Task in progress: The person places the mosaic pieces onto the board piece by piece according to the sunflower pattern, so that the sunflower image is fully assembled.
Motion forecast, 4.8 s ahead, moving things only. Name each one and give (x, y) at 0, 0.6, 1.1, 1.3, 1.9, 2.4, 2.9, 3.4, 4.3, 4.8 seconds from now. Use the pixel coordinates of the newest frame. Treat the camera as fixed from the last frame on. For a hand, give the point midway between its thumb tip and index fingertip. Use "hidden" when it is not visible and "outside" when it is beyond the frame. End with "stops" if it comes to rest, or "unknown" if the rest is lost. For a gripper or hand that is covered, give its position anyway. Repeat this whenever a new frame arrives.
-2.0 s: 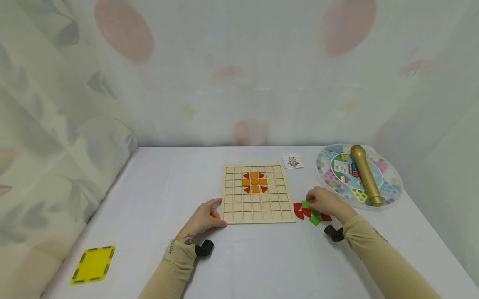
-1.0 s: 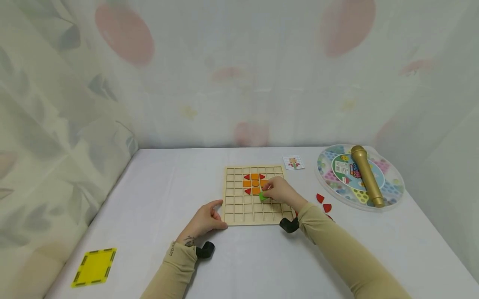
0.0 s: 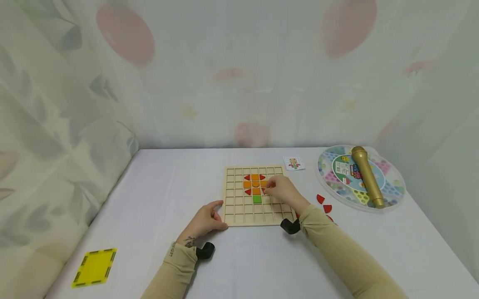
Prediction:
green square tile: (316, 213) (316, 213) (318, 212) (317, 210) (269, 200) (258, 207) stops
green square tile: (317, 222) (317, 222) (317, 222) (317, 222) (317, 222) (317, 222) (317, 222) (317, 222) (315, 220) (296, 216)
right hand: (261, 191) (310, 207) (314, 216) (313, 211) (263, 197) (254, 205) (254, 207) (289, 198) (309, 225) (290, 214)

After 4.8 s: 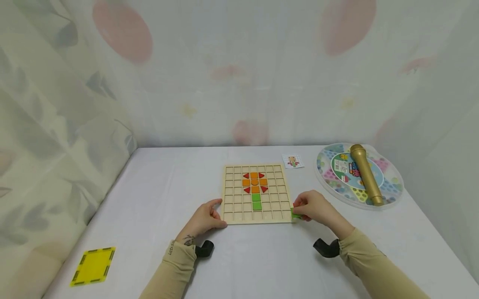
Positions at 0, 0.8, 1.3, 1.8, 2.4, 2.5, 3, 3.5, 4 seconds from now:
green square tile: (295, 213) (258, 215) stops
red quarter-circle tile: (318, 196) (318, 196) (318, 196) (317, 195) (315, 194) (315, 194) (289, 189) (265, 195) (265, 197)
right hand: (289, 212) (254, 214) (255, 214) (297, 188) (313, 197) (312, 197) (284, 186) (261, 195) (261, 198)

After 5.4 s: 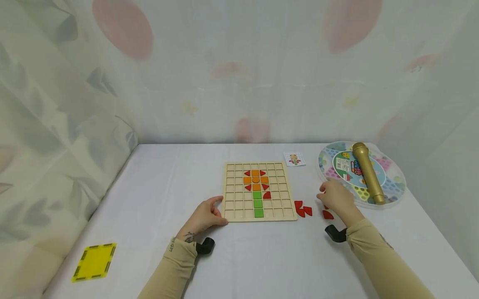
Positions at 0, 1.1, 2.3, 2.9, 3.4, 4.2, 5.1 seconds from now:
red quarter-circle tile: (326, 206) (301, 188) (275, 194) stops
red quarter-circle tile: (328, 215) (328, 215) hidden hidden (325, 214) (297, 194) (267, 203)
right hand: (315, 196) (296, 186) (267, 194) (286, 185) (319, 212) (290, 193) (261, 202)

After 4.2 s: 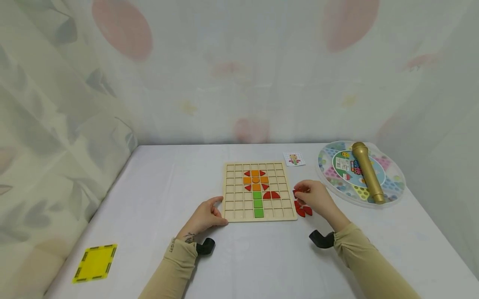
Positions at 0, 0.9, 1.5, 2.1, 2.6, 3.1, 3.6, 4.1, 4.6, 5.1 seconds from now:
red quarter-circle tile: (297, 194) (267, 203) stops
red quarter-circle tile: (308, 210) (308, 210) (308, 210) (308, 210) (308, 208) (304, 203) (264, 176) (246, 192) stops
right hand: (290, 194) (261, 202) (261, 203) (286, 188) (302, 210) (297, 203) (256, 183) (240, 193) stops

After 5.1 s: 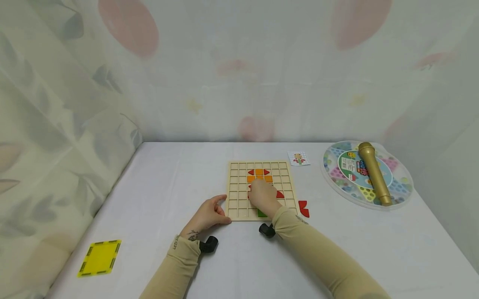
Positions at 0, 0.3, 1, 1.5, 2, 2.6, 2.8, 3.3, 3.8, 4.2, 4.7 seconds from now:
red quarter-circle tile: (302, 203) (302, 203) (301, 203) (304, 198) (302, 193) (248, 188) (241, 192) stops
right hand: (246, 196) (257, 179) (294, 201) (297, 199) (292, 194) (243, 189) (237, 193) (236, 195) (249, 185) (288, 190) (300, 214)

